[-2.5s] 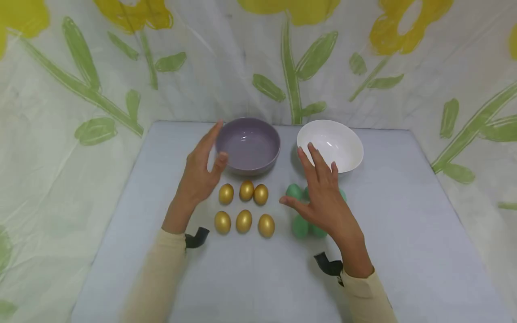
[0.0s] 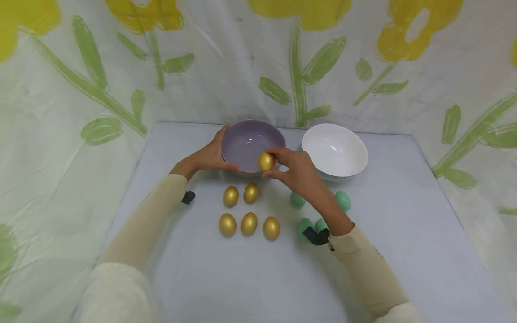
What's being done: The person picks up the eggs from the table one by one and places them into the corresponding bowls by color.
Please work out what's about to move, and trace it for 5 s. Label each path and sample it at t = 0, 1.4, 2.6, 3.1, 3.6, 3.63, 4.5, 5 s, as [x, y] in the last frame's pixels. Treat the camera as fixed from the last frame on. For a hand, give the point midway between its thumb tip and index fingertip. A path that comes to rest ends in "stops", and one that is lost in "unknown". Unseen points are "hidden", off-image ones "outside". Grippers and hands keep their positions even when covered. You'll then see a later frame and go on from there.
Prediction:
golden egg: [267, 161] [238, 144] [263, 162] stops
golden egg: [271, 228] [271, 228] [271, 228] [271, 228] [271, 229] [270, 229] [261, 145] [250, 135]
right hand: [261, 165] [235, 145] [258, 162] [267, 226] [268, 231] [268, 231] [258, 149] [247, 136]

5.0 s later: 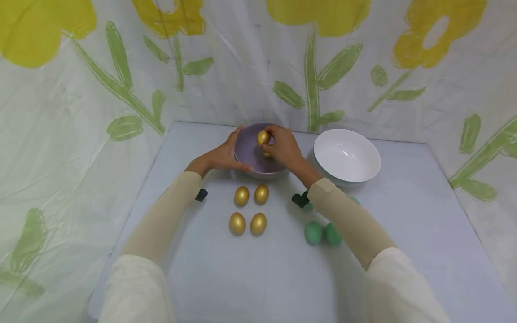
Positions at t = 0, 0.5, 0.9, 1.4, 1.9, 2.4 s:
right hand: [260, 138] [261, 144] [262, 148] [263, 142] [260, 139] [257, 185]

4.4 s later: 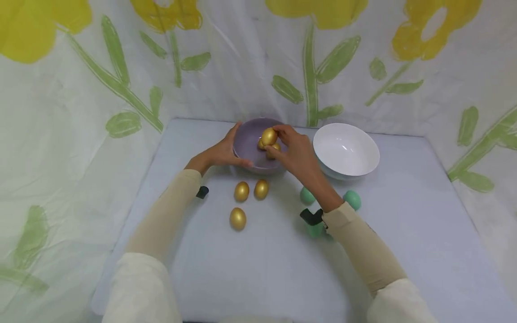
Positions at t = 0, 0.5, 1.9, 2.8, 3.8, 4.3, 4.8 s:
golden egg: [269, 136] [259, 134] [259, 137] stops
right hand: [266, 140] [256, 133] [256, 136] [258, 126] [229, 222] [235, 217] [239, 220]

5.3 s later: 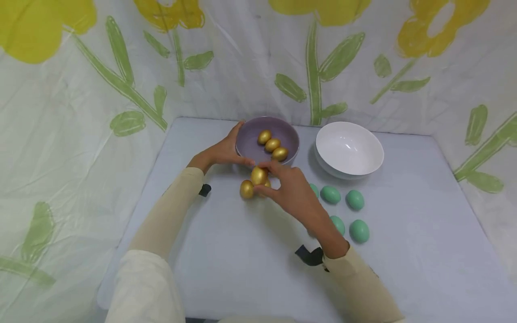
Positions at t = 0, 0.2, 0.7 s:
golden egg: [258, 176] [267, 152] [261, 135]
right hand: [253, 180] [260, 155] [254, 136]

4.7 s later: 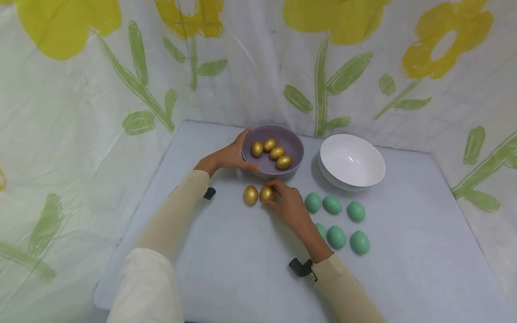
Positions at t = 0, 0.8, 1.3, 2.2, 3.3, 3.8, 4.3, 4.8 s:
golden egg: [267, 195] [268, 193] [276, 158] [265, 155] stops
right hand: [262, 195] [261, 194] [270, 160] [261, 155] [262, 156] [266, 148] [266, 141] [240, 184]

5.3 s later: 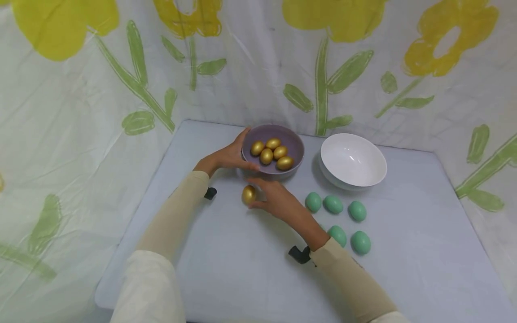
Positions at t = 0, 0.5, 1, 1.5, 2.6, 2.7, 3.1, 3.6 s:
golden egg: [249, 195] [249, 195] [263, 189] [277, 157] [271, 165] stops
right hand: [245, 194] [245, 196] [259, 190] [273, 158] [267, 162] [268, 162] [269, 160] [305, 139]

